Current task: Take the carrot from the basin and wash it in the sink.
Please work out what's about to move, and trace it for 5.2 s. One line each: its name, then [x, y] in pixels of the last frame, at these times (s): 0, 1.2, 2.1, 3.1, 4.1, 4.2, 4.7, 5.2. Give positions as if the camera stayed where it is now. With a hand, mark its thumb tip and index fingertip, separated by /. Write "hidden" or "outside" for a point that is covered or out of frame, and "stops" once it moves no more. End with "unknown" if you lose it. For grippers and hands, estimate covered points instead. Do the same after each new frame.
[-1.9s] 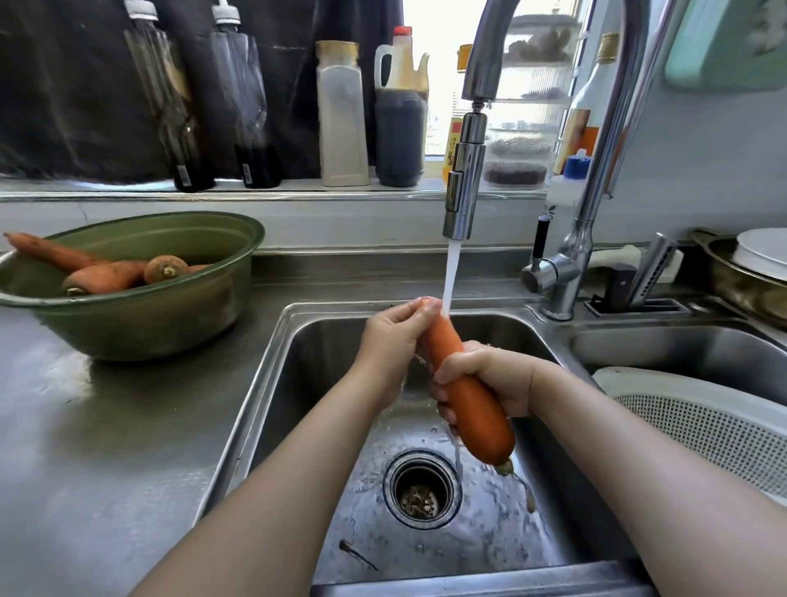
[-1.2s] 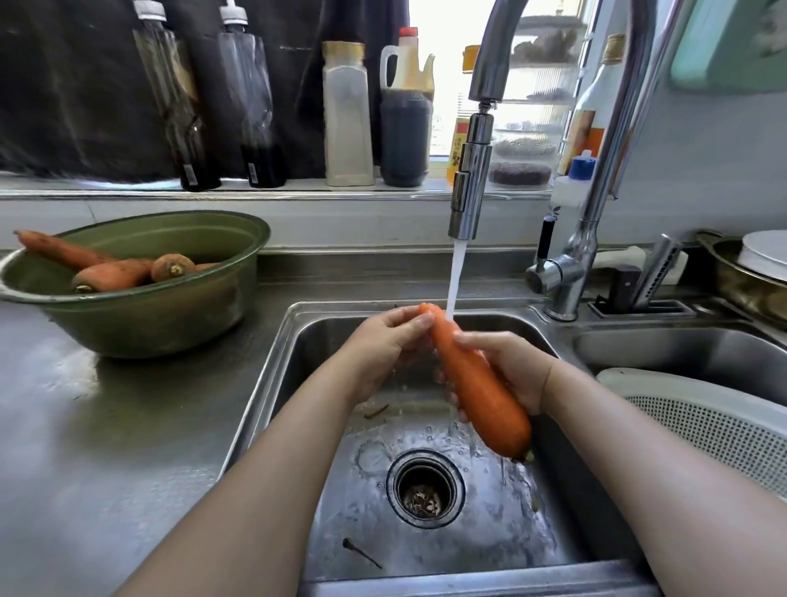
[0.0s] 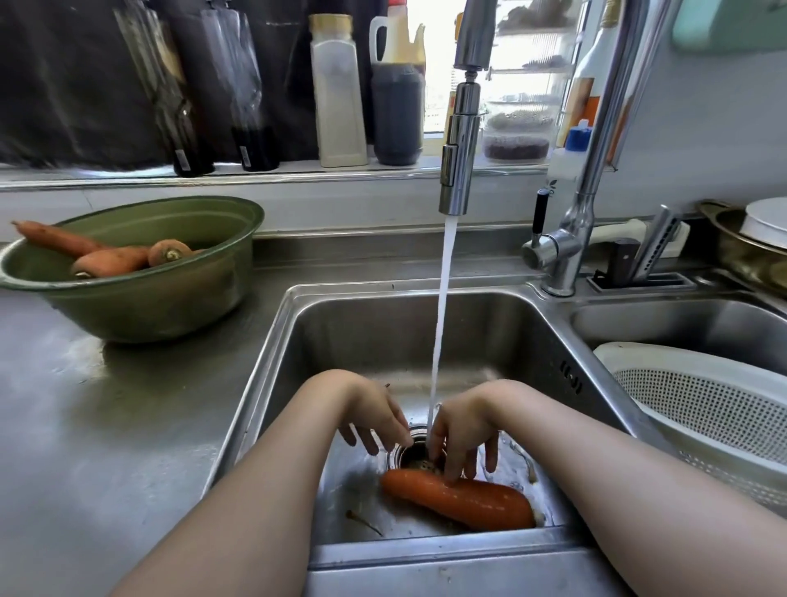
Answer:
short orange carrot: [170, 252] [149, 252] [337, 222] [418, 361] [431, 343] [431, 339] [437, 339] [446, 363]
left hand: [410, 441]/[409, 437] [128, 241]/[139, 227] [319, 242]/[330, 210] [424, 355]/[438, 349] [421, 328]/[427, 332] [419, 317]/[422, 328] [412, 298]/[417, 303] [430, 298]/[449, 305]
right hand: [455, 478]/[439, 460] [138, 263]/[171, 237] [363, 207]/[346, 238] [420, 318]/[426, 315] [445, 326]/[443, 327] [443, 320]/[442, 331] [429, 343]/[439, 360] [427, 379]/[419, 356]

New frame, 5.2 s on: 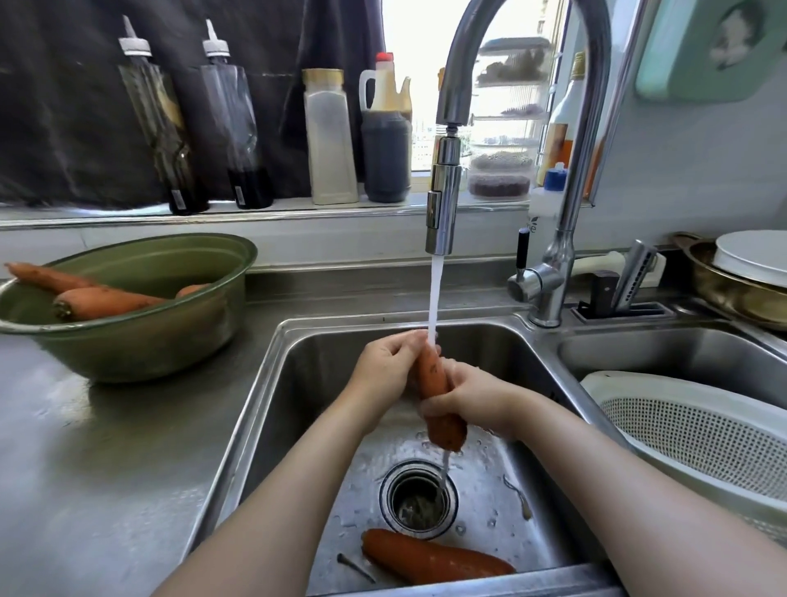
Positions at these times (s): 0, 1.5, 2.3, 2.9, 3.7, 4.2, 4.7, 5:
short orange carrot: [437, 396] [453, 391] [442, 404] [424, 380] [391, 373] [384, 373] [399, 364] [405, 363]
left hand: [419, 332]/[438, 339] [421, 324]/[444, 330] [416, 329]/[424, 328] [426, 389]/[423, 384] [389, 351]/[390, 384] [380, 342]/[380, 355] [390, 333]/[383, 357] [399, 338]/[397, 350]
right hand: [418, 414]/[409, 390] [429, 339]/[413, 361] [417, 360]/[402, 362] [432, 339]/[419, 329] [417, 346]/[411, 344] [403, 366]/[398, 360] [434, 335]/[424, 358] [447, 323]/[432, 350]

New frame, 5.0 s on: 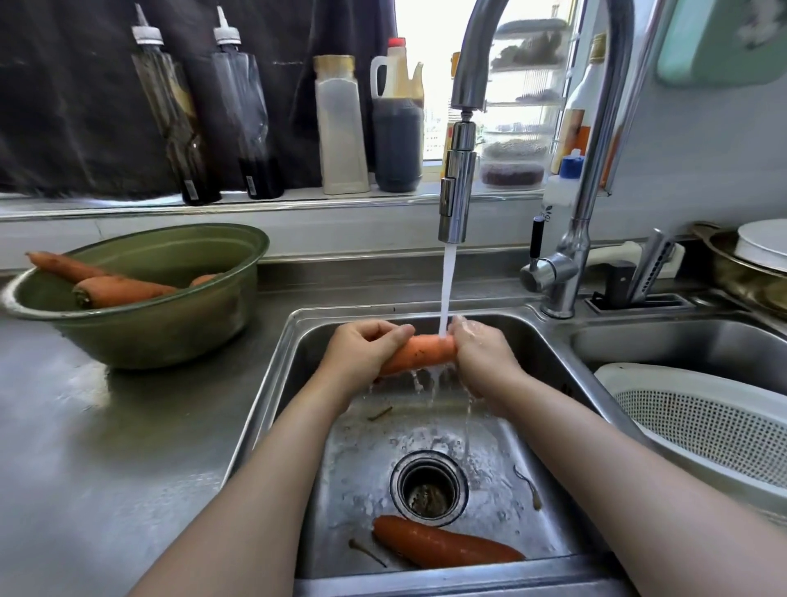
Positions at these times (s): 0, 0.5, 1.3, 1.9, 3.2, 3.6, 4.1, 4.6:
short orange carrot: [416, 352] [422, 357] [437, 359] [442, 378] [429, 365] [443, 363] [439, 364] [445, 372]
left hand: [410, 328]/[408, 339] [425, 369]/[423, 350] [431, 329]/[437, 360] [441, 371]/[457, 361] [405, 313]/[406, 311] [427, 315]/[420, 314] [420, 316]/[413, 321] [421, 326]/[428, 316]
right hand: [458, 313]/[443, 339] [436, 323]/[446, 346] [452, 310]/[451, 326] [451, 313]/[454, 335] [421, 341]/[418, 366] [427, 321]/[425, 368] [421, 327]/[418, 371] [433, 321]/[416, 372]

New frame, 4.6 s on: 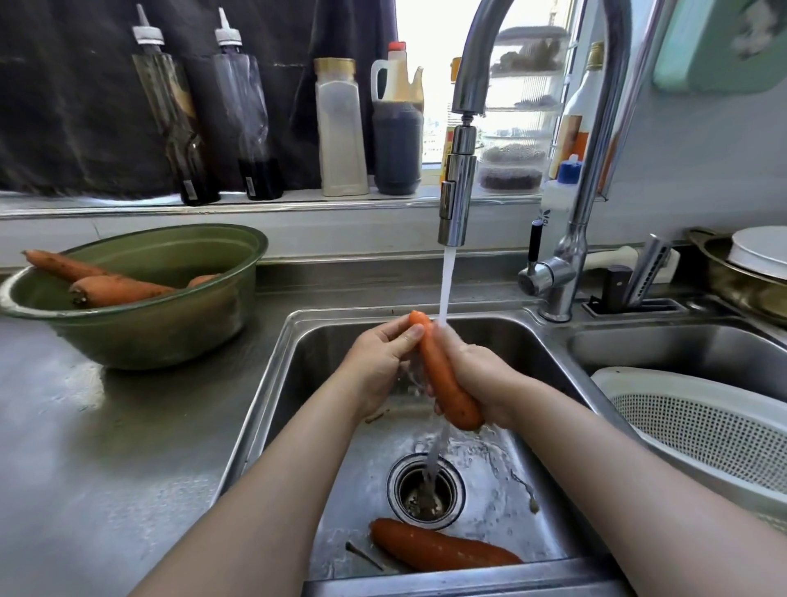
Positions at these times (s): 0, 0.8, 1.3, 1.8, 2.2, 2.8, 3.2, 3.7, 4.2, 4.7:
short orange carrot: [444, 374] [429, 363] [438, 361] [458, 372] [457, 375] [439, 381] [456, 378] [447, 363] [453, 384] [453, 386]
left hand: [420, 329]/[427, 319] [407, 315]/[405, 310] [408, 314]/[416, 312] [436, 331]/[434, 317] [432, 315]/[442, 309] [419, 308]/[421, 310] [429, 329]/[437, 319] [435, 362]/[442, 356] [418, 343]/[425, 345] [421, 338]/[429, 330]
right hand: [432, 324]/[415, 374] [423, 352]/[410, 360] [438, 334]/[419, 361] [453, 328]/[432, 370] [447, 316]/[427, 369] [412, 352]/[407, 371] [435, 330]/[418, 359] [443, 323]/[446, 330] [426, 380]/[434, 392] [422, 352]/[418, 378]

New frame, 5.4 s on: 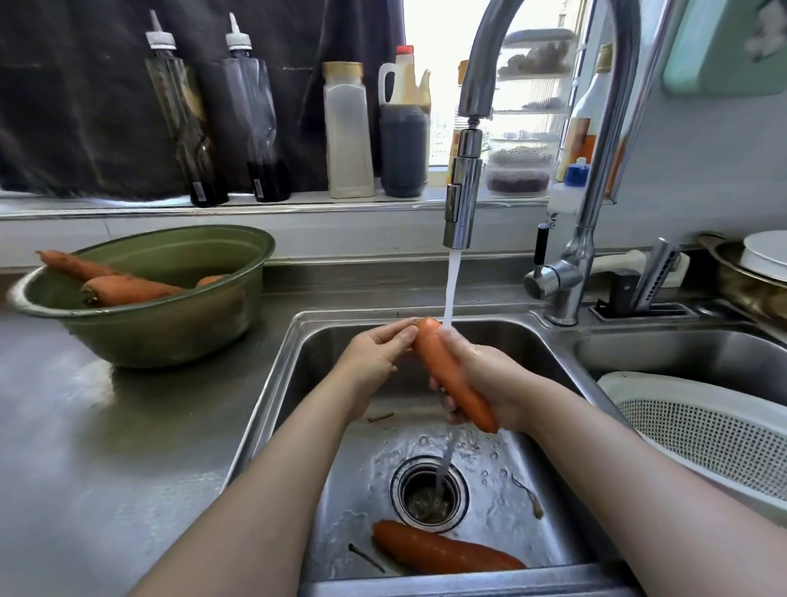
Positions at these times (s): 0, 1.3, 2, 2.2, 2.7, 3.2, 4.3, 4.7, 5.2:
short orange carrot: [453, 374] [448, 385] [458, 385] [467, 386] [460, 384] [456, 395] [451, 393] [455, 394] [456, 386]
left hand: [416, 328]/[425, 320] [422, 327]/[425, 328] [427, 337]/[432, 327] [435, 336]/[440, 330] [427, 336]/[434, 323] [438, 343]/[441, 330] [424, 343]/[433, 328] [423, 346]/[432, 330] [428, 348]/[436, 335]
right hand: [439, 327]/[423, 368] [429, 349]/[416, 367] [428, 340]/[419, 366] [439, 327]/[422, 363] [444, 338]/[429, 352] [434, 345]/[419, 363] [435, 349]/[419, 360] [437, 346]/[423, 361] [434, 334]/[423, 359]

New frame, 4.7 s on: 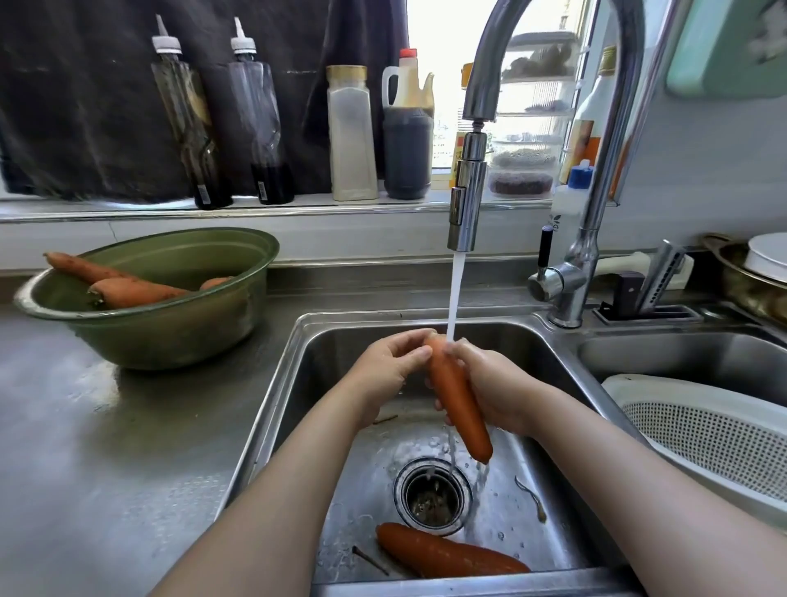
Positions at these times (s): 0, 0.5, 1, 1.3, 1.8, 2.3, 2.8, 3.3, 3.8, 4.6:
short orange carrot: [459, 396] [459, 388] [447, 377] [428, 382] [411, 378] [420, 374] [427, 376] [421, 370] [413, 371] [438, 374]
left hand: [427, 348]/[436, 332] [432, 351]/[440, 338] [449, 383]/[438, 378] [426, 369]/[434, 386] [403, 335]/[380, 381] [414, 342]/[401, 377] [435, 351]/[422, 386] [416, 331]/[414, 370] [405, 331]/[400, 372] [444, 374]/[443, 381]
right hand: [441, 348]/[427, 364] [438, 336]/[426, 361] [439, 338]/[430, 348] [438, 358]/[443, 349] [433, 372]/[410, 371] [452, 343]/[434, 360] [460, 326]/[438, 353] [425, 333]/[428, 346] [420, 357]/[422, 349] [467, 318]/[454, 343]

